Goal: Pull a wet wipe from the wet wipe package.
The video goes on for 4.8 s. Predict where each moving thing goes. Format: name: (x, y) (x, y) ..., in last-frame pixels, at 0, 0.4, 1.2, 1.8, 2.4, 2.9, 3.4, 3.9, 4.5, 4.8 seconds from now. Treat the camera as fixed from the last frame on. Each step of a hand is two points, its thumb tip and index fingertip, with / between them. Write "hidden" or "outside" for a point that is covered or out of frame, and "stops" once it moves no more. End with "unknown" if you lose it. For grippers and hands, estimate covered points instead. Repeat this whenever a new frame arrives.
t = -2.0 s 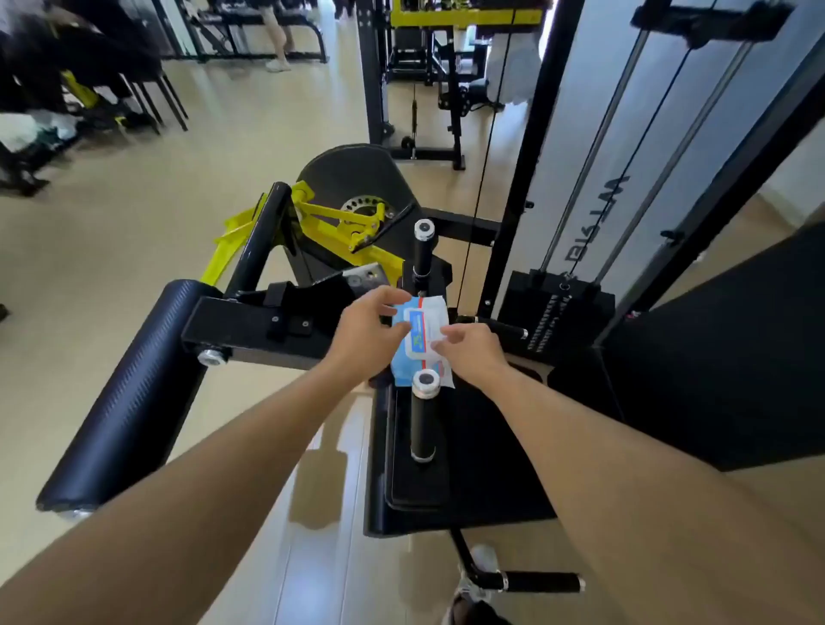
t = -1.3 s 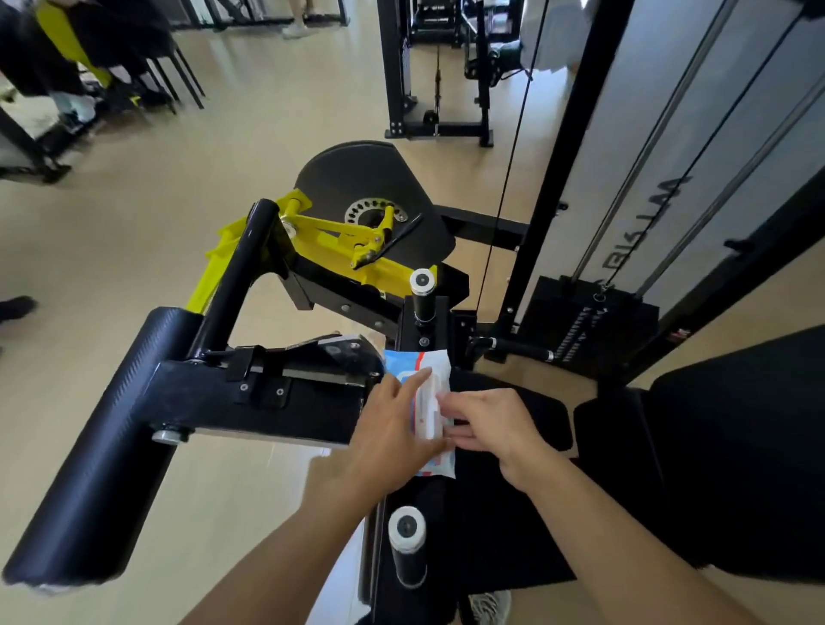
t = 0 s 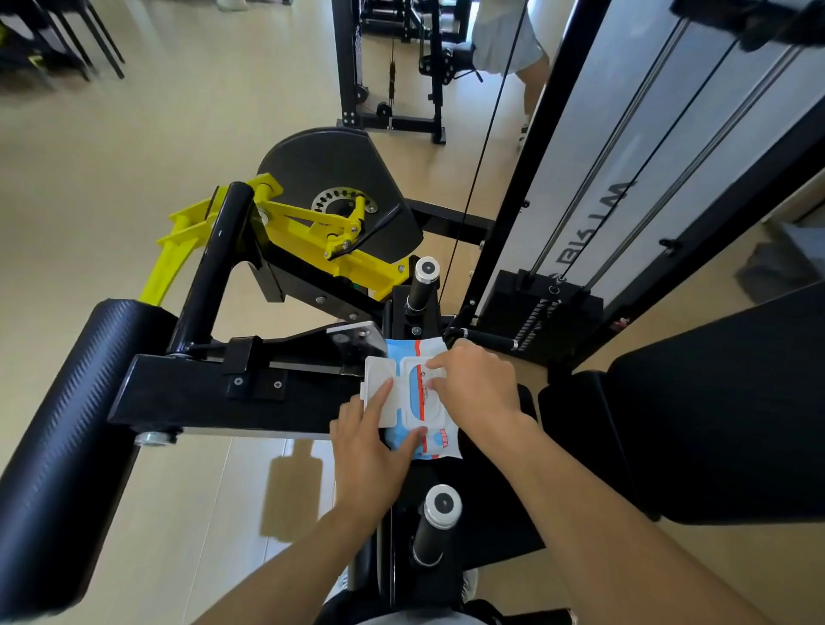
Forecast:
left hand: (424, 431)/(387, 381) (422, 430)/(383, 380) (423, 430)/(382, 376) (421, 432)/(389, 383) (422, 430)/(406, 397) (419, 438)/(416, 412) stops
right hand: (427, 374)/(430, 349) (422, 373)/(430, 357) (418, 382)/(433, 369) (418, 373)/(421, 373) (427, 416)/(432, 417) (426, 394)/(433, 386) (434, 405)/(425, 399) (428, 392)/(427, 389) (432, 398)/(431, 384) (422, 396)/(427, 383)

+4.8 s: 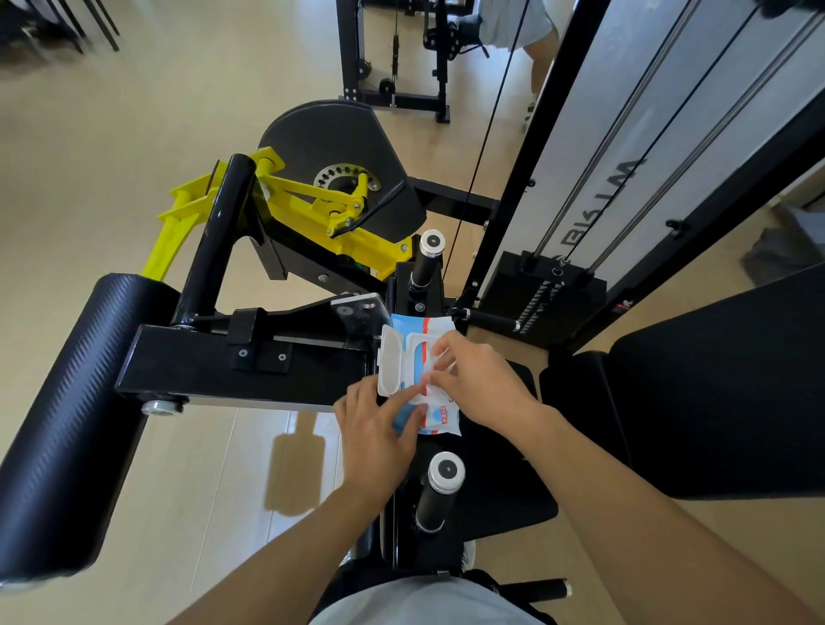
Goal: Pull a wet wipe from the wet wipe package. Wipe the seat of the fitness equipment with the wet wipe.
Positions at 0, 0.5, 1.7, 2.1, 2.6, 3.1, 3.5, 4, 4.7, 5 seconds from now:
white wet wipe: (434, 365) (439, 359) (465, 378) (457, 352) (497, 407) (502, 399) (531, 427) (753, 613) (753, 424) (714, 349)
left hand: (423, 406)/(418, 386) (426, 410)/(419, 385) (426, 407)/(403, 368) (428, 409)/(377, 347) (440, 409)/(457, 372) (430, 386)/(447, 348) (561, 421)/(573, 406) (763, 584)/(758, 581) (714, 441)/(712, 433) (675, 395)/(673, 384)
right hand: (425, 370)/(431, 358) (442, 346)/(440, 350) (440, 397)/(449, 374) (425, 345)/(442, 352) (469, 358)/(467, 371) (504, 361)/(495, 359) (549, 400)/(531, 394) (770, 573)/(746, 530) (756, 411)/(747, 413) (735, 371)/(695, 354)

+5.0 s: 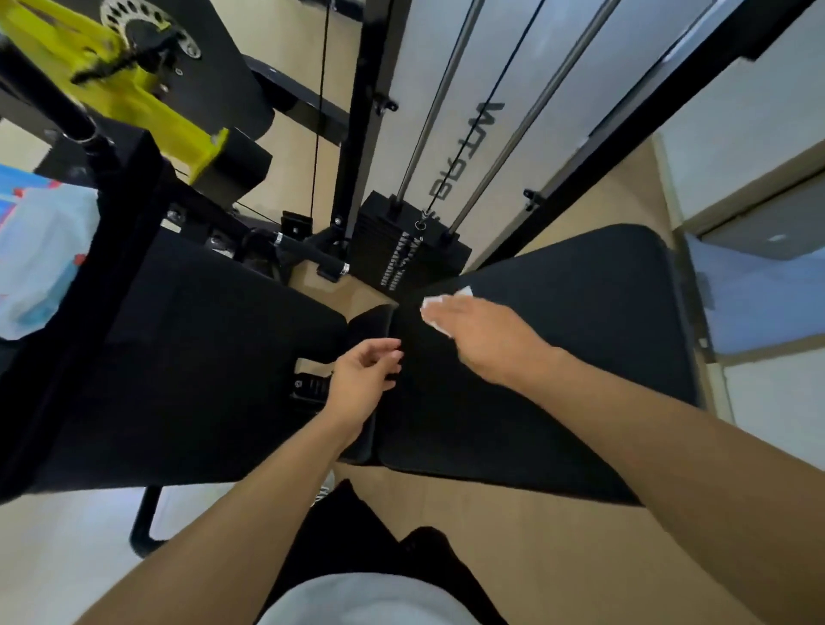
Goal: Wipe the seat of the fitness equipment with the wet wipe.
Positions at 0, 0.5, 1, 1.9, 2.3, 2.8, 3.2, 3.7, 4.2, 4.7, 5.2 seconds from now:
white wet wipe: (445, 308) (421, 323) (409, 316) (430, 351) (439, 397) (452, 394) (468, 396) (451, 422) (440, 341) (488, 374) (504, 345)
left hand: (395, 353)/(399, 341) (381, 364)/(382, 354) (376, 402)/(373, 392) (392, 375)/(397, 363) (415, 376)/(420, 360) (427, 387)/(432, 370) (444, 398)/(449, 372) (430, 427)/(437, 401) (420, 416)/(424, 387) (455, 425)/(454, 386) (464, 416)/(459, 374)
right hand: (455, 337)/(429, 312) (433, 325)/(422, 309) (422, 319)/(416, 305) (442, 364)/(426, 327) (446, 409)/(432, 368) (458, 415)/(441, 393) (472, 399)/(454, 370) (469, 436)/(436, 414) (446, 355)/(434, 325) (489, 390)/(481, 350) (505, 365)/(497, 325)

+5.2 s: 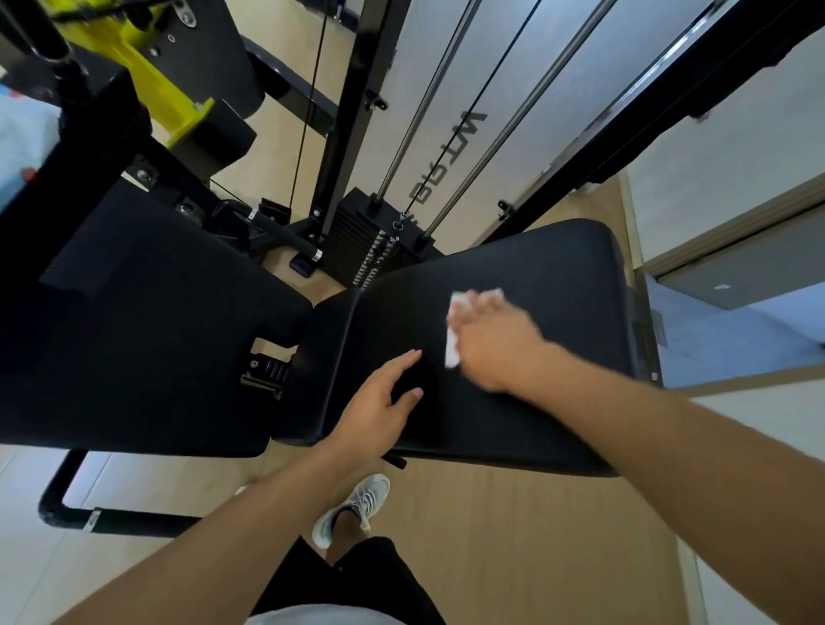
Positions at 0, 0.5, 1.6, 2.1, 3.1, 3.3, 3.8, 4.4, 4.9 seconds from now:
white wet wipe: (462, 325) (468, 345) (464, 365) (508, 396) (586, 373) (569, 296) (439, 403) (418, 388) (373, 404)
left hand: (416, 390)/(416, 348) (429, 370)/(431, 329) (426, 368)/(424, 331) (451, 369)/(473, 335) (528, 465)/(523, 414) (523, 422)/(525, 377) (422, 358)/(435, 338) (399, 349)/(409, 342) (340, 360)/(352, 354)
right hand: (460, 343)/(457, 306) (475, 372)/(464, 355) (454, 403)/(441, 360) (509, 414)/(482, 376) (585, 391)/(572, 335) (566, 312)/(561, 269) (438, 421)/(426, 370) (413, 406)/(399, 365) (380, 424)/(359, 391)

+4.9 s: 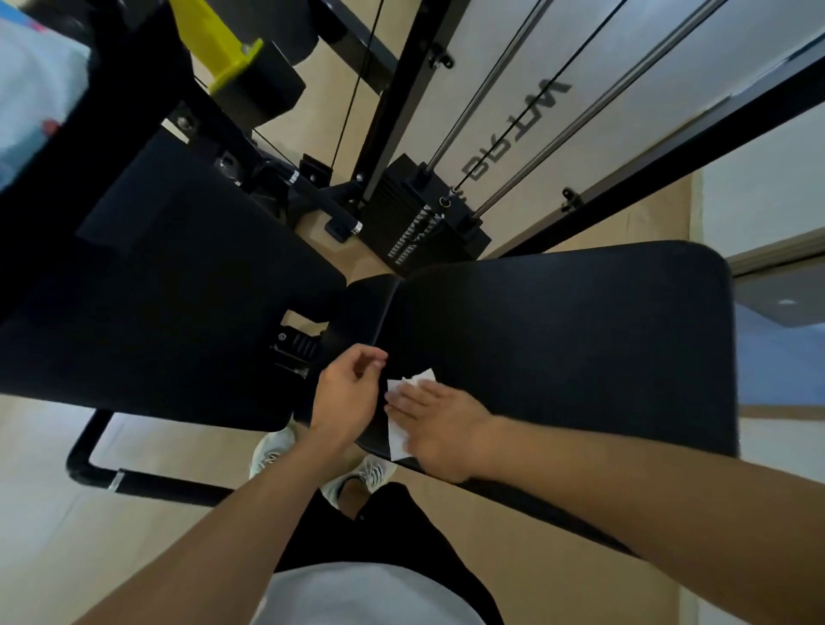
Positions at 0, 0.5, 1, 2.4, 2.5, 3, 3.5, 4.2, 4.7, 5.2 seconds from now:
white wet wipe: (405, 412) (367, 405) (360, 385) (674, 336) (653, 320) (622, 258) (726, 260) (701, 280) (678, 337) (617, 507)
left hand: (375, 361)/(388, 357) (356, 360)/(365, 357) (316, 374)/(324, 365) (555, 482)/(583, 440) (544, 454)/(571, 415) (549, 358)/(568, 336) (627, 363)/(648, 314) (581, 406)/(605, 356) (556, 473)/(556, 414) (538, 583)/(546, 521)
right hand: (410, 437)/(390, 395) (371, 430)/(361, 391) (353, 402)/(354, 365) (648, 356)/(683, 298) (615, 348)/(648, 293) (631, 263)/(644, 221) (742, 263)/(697, 260) (669, 308)/(715, 258) (661, 354)/(633, 332) (610, 560)/(588, 516)

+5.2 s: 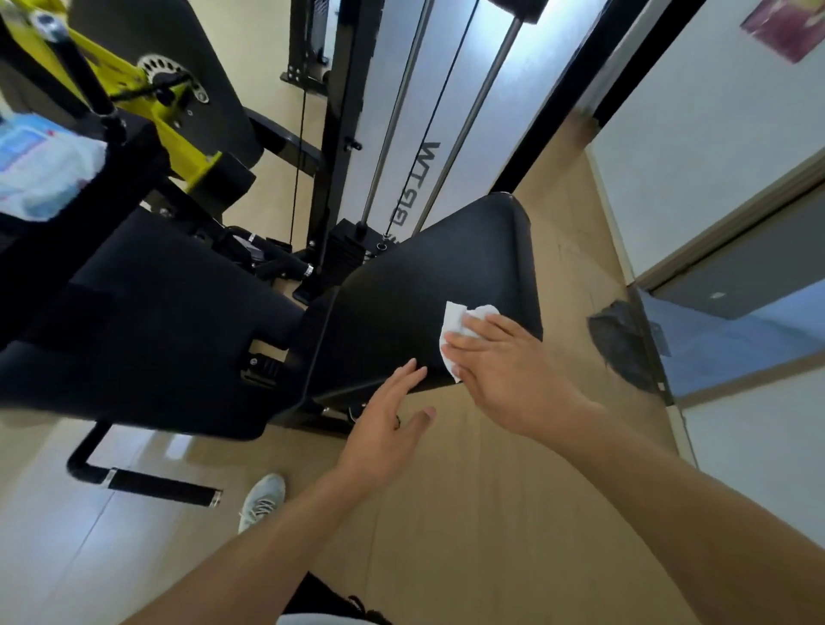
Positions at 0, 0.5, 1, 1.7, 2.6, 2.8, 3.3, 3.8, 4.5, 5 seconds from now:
white wet wipe: (463, 335) (467, 256) (429, 270) (424, 244) (381, 264) (362, 297) (359, 290) (336, 296) (313, 373) (430, 338)
left hand: (430, 410)/(426, 364) (396, 397)/(393, 359) (377, 326)/(381, 296) (367, 301)/(372, 278) (332, 317)/(336, 301) (324, 320)/(329, 303) (316, 334)/(320, 318) (300, 366)/(301, 348) (294, 413)/(293, 384) (397, 398)/(402, 354)
right hand: (462, 366)/(454, 356) (452, 293)/(455, 268) (424, 278)/(424, 257) (423, 248)/(430, 222) (382, 262)/(386, 242) (362, 308)/(361, 279) (358, 297)/(361, 274) (338, 293)/(344, 278) (317, 405)/(305, 372) (432, 355)/(437, 331)

